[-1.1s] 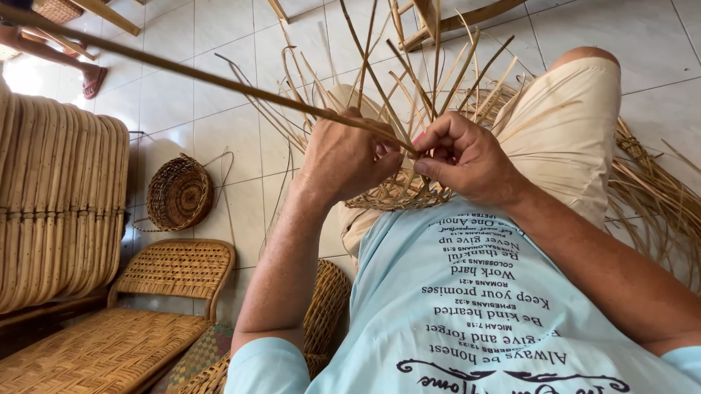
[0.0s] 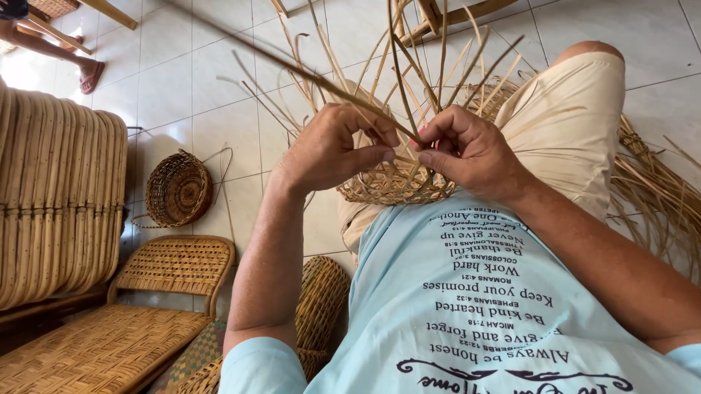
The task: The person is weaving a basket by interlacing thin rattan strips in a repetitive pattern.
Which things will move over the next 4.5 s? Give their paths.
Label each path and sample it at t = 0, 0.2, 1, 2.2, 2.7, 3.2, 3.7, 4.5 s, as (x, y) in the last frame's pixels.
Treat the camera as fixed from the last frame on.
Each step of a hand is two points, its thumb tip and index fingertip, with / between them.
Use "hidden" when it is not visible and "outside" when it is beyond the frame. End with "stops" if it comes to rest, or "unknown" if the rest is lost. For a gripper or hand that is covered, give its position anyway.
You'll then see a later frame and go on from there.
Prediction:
partly woven rattan basket: (396, 173) (397, 174) (402, 175) (394, 173) (396, 174) (393, 175) (392, 176) (379, 168)
long rattan strip: (301, 72) (273, 108) (346, 71) (300, 81) (310, 88) (313, 88) (312, 89) (342, 79)
left hand: (399, 154)/(400, 144) (415, 146)/(411, 139) (381, 180)/(389, 171) (381, 162)/(381, 139) (383, 173)/(393, 144) (382, 153)/(379, 139) (381, 153)/(374, 155) (380, 241)/(379, 243)

